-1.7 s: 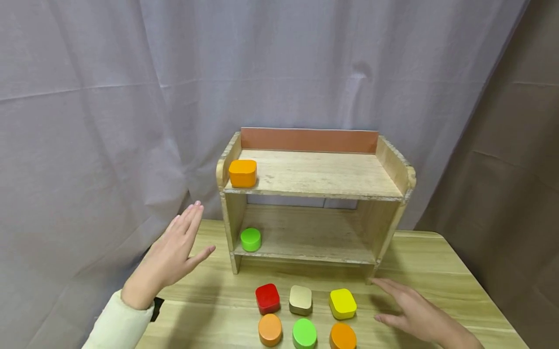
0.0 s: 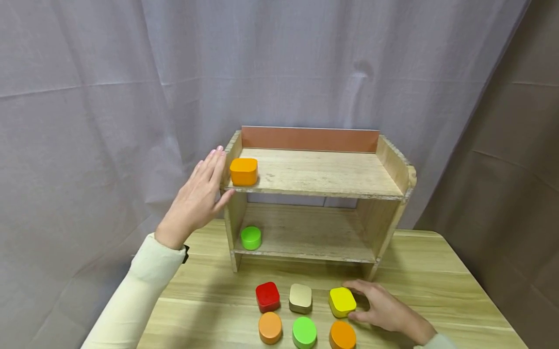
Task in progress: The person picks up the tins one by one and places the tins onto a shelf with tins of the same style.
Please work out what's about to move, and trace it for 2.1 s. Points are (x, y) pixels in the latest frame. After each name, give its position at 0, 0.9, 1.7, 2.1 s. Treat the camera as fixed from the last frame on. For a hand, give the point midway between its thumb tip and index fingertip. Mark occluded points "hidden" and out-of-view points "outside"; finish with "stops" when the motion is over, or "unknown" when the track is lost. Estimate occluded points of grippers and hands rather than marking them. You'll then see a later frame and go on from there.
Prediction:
yellow square tin: (342, 302) (340, 298) (333, 275) (329, 250)
right hand: (352, 298) (349, 298) (344, 276) (340, 252)

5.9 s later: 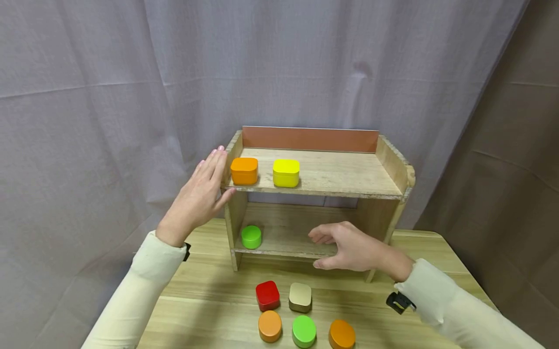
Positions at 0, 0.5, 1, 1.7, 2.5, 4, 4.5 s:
gold square tin: (300, 297) (300, 297) (300, 297) (299, 297) (303, 297) (322, 266) hidden
right hand: (321, 250) (318, 282) (315, 293) (311, 297) (315, 298) (336, 265) unknown

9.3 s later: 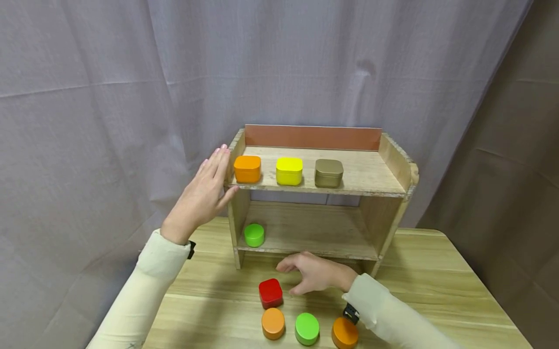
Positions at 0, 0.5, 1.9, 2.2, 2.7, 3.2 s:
red square tin: (271, 293) (271, 293) (279, 289) (286, 284) (308, 271) hidden
right hand: (292, 281) (285, 286) (292, 285) (299, 279) (322, 267) unknown

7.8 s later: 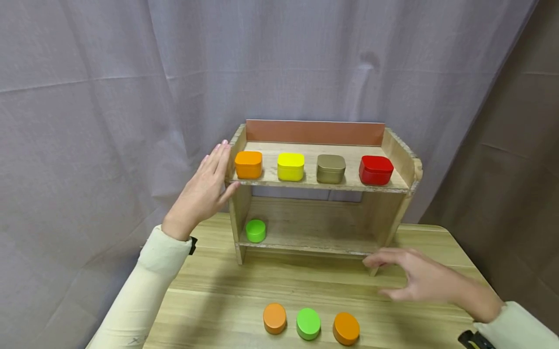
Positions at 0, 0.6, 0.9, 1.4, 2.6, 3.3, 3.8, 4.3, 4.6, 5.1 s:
orange round tin: (346, 329) (346, 329) (346, 328) (346, 329) (333, 307) (306, 273) (293, 247) (287, 234) stops
right hand: (379, 278) (357, 324) (353, 325) (352, 325) (340, 306) (316, 273) (303, 247) (297, 233) stops

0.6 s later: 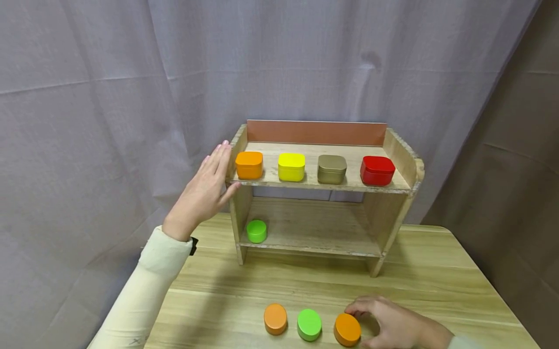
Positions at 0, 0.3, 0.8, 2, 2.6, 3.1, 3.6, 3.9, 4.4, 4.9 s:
orange round tin: (348, 330) (347, 330) (347, 330) (334, 309) (307, 274) (294, 247) (288, 235) stops
right hand: (359, 326) (355, 327) (353, 326) (341, 307) (316, 274) (303, 248) (298, 234) (296, 233) (294, 233) (302, 235)

